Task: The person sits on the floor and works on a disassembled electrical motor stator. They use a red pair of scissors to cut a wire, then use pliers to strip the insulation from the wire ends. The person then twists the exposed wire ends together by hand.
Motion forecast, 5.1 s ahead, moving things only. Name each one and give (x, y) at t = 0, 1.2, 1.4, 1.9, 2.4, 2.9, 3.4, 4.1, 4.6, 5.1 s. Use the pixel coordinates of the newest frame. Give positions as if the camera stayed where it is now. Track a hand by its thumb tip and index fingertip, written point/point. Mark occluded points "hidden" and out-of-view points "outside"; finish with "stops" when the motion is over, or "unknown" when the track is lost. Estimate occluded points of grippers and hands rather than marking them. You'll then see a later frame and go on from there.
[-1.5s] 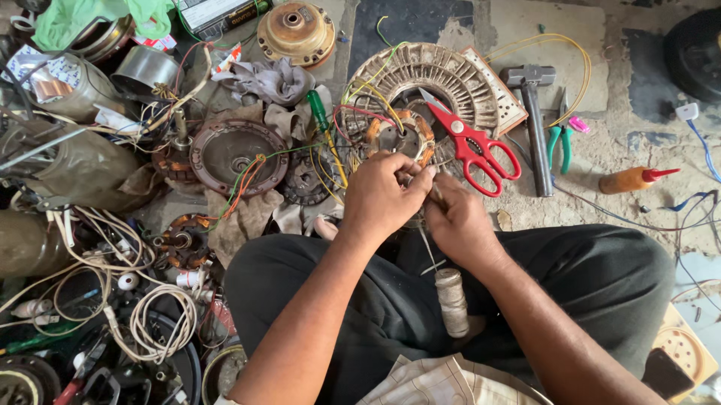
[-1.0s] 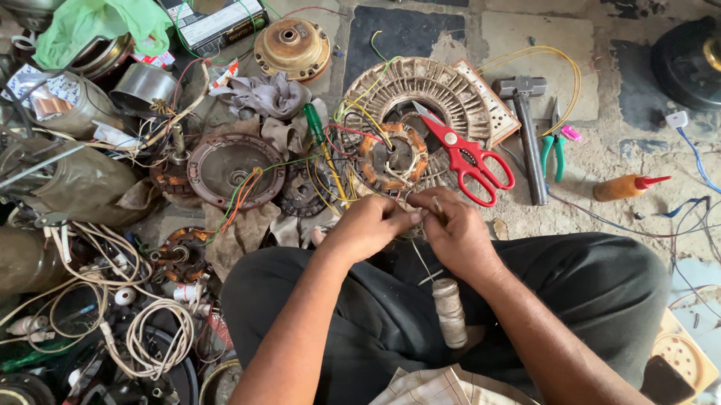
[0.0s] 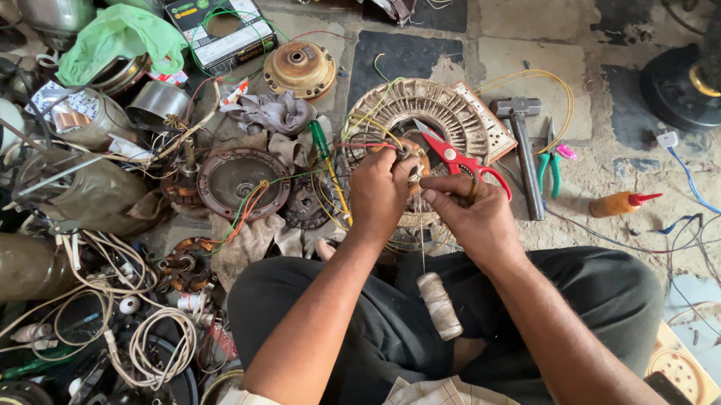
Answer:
small yellow-handled screwdriver: (472, 194) hidden hidden (469, 154) (455, 204) (459, 225) (460, 213) (455, 205) (450, 201) (455, 197)
left hand: (413, 155)/(410, 149) (405, 193)/(402, 205) (405, 188)/(406, 199) (396, 181)/(396, 172) (420, 184)/(416, 169) (422, 187)/(416, 174) stops
right hand: (427, 196)/(423, 186) (423, 218)/(427, 214) (428, 213)/(430, 211) (426, 145)/(427, 148) (435, 173)/(435, 173) (438, 204)/(439, 208) (435, 201)/(437, 206) (429, 199)/(430, 204) (425, 200)/(424, 200) (427, 194)/(426, 195)

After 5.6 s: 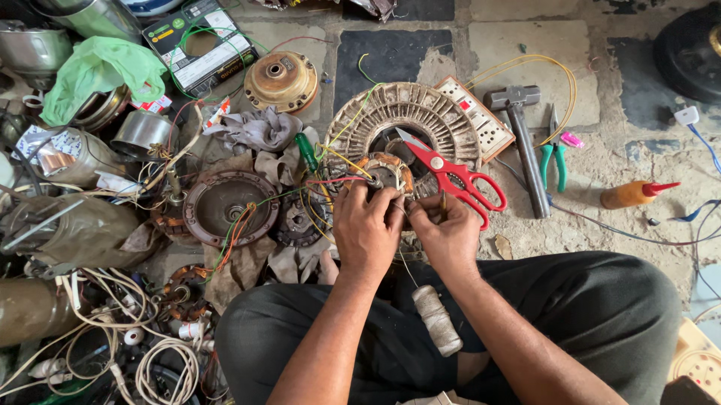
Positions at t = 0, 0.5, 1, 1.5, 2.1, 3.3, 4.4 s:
small yellow-handled screwdriver: (443, 208) (440, 206) (445, 207) (447, 197) (452, 203) stops
left hand: (402, 200)/(393, 192) (401, 200)/(390, 194) (398, 202)/(387, 185) (397, 199)/(378, 198) (400, 203)/(389, 192) stops

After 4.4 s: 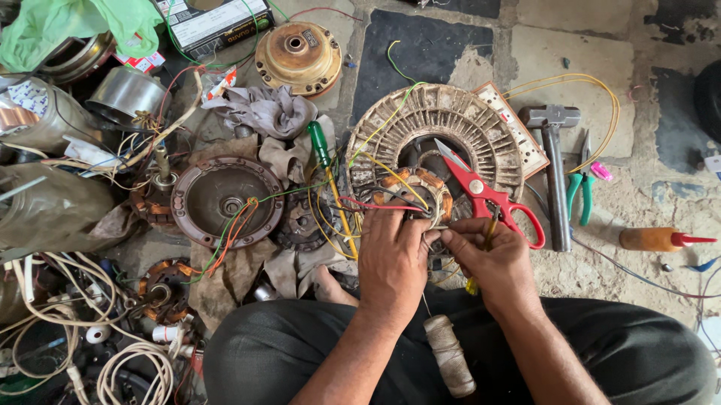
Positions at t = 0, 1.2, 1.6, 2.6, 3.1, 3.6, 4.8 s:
left hand: (439, 234)/(426, 222) (438, 236)/(423, 223) (431, 243)/(426, 208) (438, 243)/(423, 215) (435, 245)/(419, 221) (423, 233)/(413, 219) (420, 227)/(413, 224)
right hand: (447, 236)/(451, 232) (444, 233)/(452, 232) (441, 233)/(448, 230) (438, 218)/(432, 195) (432, 220)/(423, 193) (429, 218)/(428, 215) (431, 238)/(431, 225)

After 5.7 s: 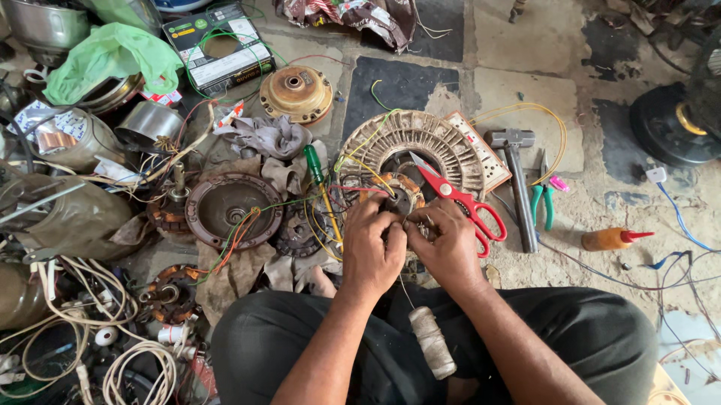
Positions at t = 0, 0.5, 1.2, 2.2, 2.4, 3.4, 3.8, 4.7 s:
small yellow-handled screwdriver: hidden (441, 211) (435, 215) hidden hidden (425, 233) stops
left hand: (398, 224)/(399, 217) (398, 234)/(387, 224) (400, 224)/(391, 222) (393, 205)/(389, 198) (398, 213)/(398, 202) (395, 218)/(394, 209) (392, 204)/(390, 202) (401, 216)/(388, 213)
right hand: (410, 227)/(414, 218) (419, 219)/(417, 220) (418, 221)/(416, 220) (410, 242)/(415, 232) (416, 237)/(421, 231) (402, 233)/(407, 239) (403, 243)/(405, 247) (415, 241)/(408, 233)

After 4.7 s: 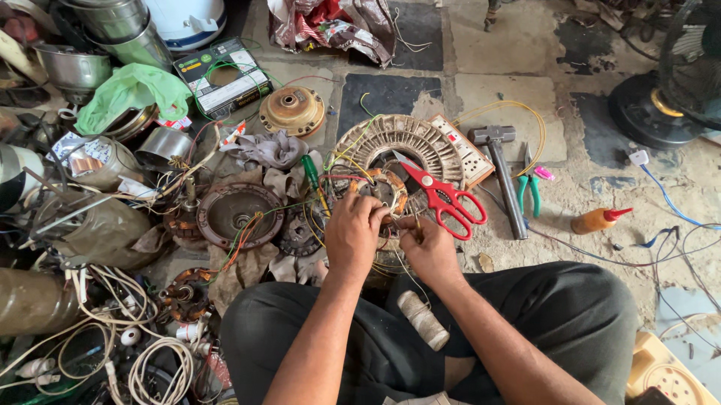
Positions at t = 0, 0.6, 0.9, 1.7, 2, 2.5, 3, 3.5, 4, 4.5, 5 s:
small yellow-handled screwdriver: (418, 226) (405, 234) (404, 236) (403, 234) (407, 231) (409, 233) (410, 231) (411, 225) (410, 229) (409, 233) (407, 237)
left hand: (387, 209)/(375, 207) (383, 201)/(368, 206) (383, 203)/(370, 207) (375, 218)/(368, 204) (381, 219)/(368, 199) (382, 215)/(383, 198) (386, 211)/(378, 207) (388, 207)/(373, 206) (386, 200)/(369, 207) (386, 204)/(369, 208) (373, 209)/(371, 226)
right hand: (405, 234)/(400, 227) (404, 243)/(397, 237) (402, 242)/(395, 236) (397, 242)/(395, 227) (401, 238)/(394, 231) (395, 238)/(397, 234) (400, 238)/(395, 231) (401, 230)/(397, 229) (399, 239)/(392, 235) (396, 248)/(392, 232) (397, 238)/(398, 228)

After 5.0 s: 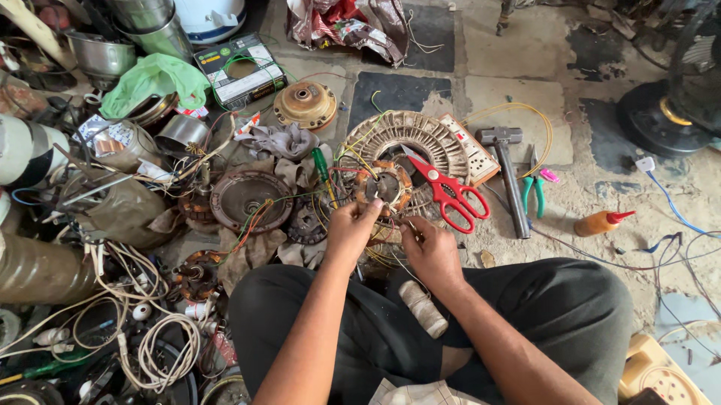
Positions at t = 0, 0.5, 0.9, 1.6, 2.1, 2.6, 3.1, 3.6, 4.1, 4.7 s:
left hand: (380, 200)/(377, 217) (398, 206)/(373, 203) (394, 188)/(378, 180) (378, 199)/(373, 192) (382, 204)/(378, 203) (388, 202)/(374, 201) (398, 185)/(379, 190) (394, 184)/(376, 189) (394, 200)/(375, 201) (381, 205)/(376, 206)

